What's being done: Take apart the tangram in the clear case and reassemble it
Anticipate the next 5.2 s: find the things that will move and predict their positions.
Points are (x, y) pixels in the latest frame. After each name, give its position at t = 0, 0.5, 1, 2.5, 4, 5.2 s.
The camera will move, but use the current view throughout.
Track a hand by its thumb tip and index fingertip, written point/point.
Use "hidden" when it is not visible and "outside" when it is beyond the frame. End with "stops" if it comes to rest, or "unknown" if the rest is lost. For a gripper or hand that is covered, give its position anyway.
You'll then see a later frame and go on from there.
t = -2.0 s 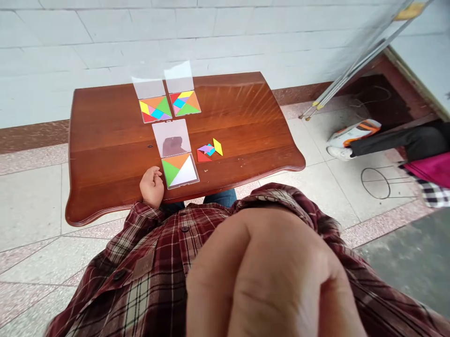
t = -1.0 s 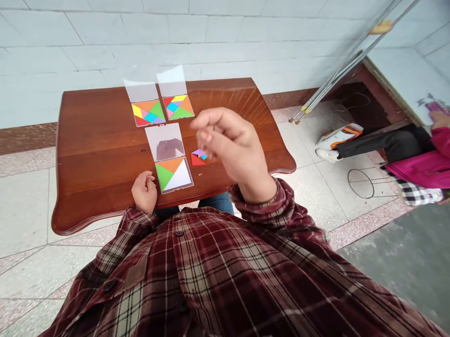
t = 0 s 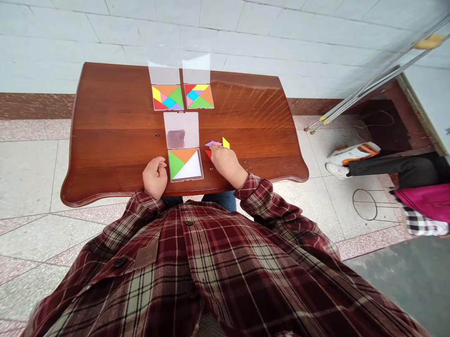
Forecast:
red triangle tangram piece: (208, 154) (203, 160) (197, 166) (197, 174) stops

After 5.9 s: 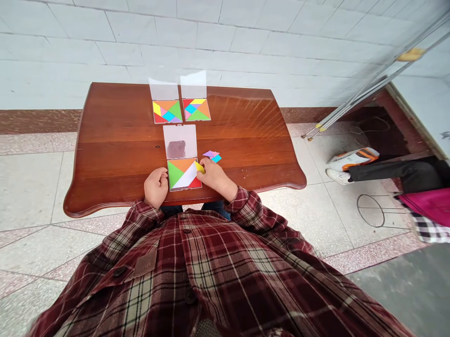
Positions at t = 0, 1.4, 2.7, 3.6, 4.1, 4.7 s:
right hand: (199, 173)/(199, 166) (196, 172)/(198, 166) (208, 168)/(203, 162) (198, 167)/(198, 164) (193, 172)/(195, 157) (192, 172)/(196, 156)

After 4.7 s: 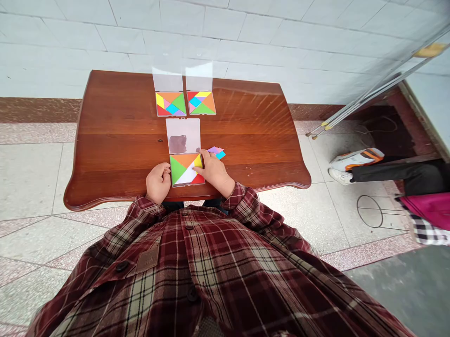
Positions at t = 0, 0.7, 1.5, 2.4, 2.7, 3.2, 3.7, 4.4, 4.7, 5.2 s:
blue square tangram piece: (220, 155) (222, 153) (236, 158) (188, 178) stops
small pink triangle tangram piece: (219, 151) (219, 151) (229, 159) (227, 159) stops
right hand: (195, 168)/(199, 151) (216, 157)/(222, 145) (236, 161)/(237, 156) (194, 176)/(187, 176) (194, 174)/(188, 172) (193, 176)/(190, 174) (217, 157)/(209, 156) (229, 161)/(226, 156) (231, 163)/(227, 159) (228, 165)/(224, 161)

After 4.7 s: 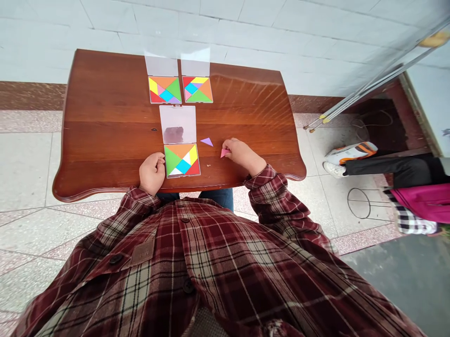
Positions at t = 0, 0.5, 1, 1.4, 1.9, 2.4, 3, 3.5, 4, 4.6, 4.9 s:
small pink triangle tangram piece: (224, 153) (223, 154) (222, 155) (221, 155) (202, 157) (186, 158) stops
right hand: (227, 155)/(223, 151) (224, 157)/(220, 153) (224, 157)/(222, 153) (224, 158)/(225, 153) (201, 156)/(204, 154) (188, 152)/(189, 159) (186, 156)/(187, 163) (187, 160)/(186, 159) (188, 162)/(187, 161) (182, 171)/(183, 161) (198, 155)/(199, 148)

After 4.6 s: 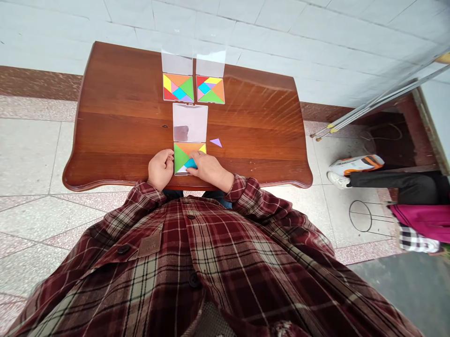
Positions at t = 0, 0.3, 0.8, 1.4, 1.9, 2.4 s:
small purple triangle tangram piece: (217, 142) (216, 142) (215, 141) (209, 154) (181, 173) (183, 171)
right hand: (188, 168)/(190, 158) (206, 154)/(207, 147) (216, 144)/(214, 139) (207, 152)/(206, 153) (185, 169)/(182, 172) (188, 164)/(182, 166)

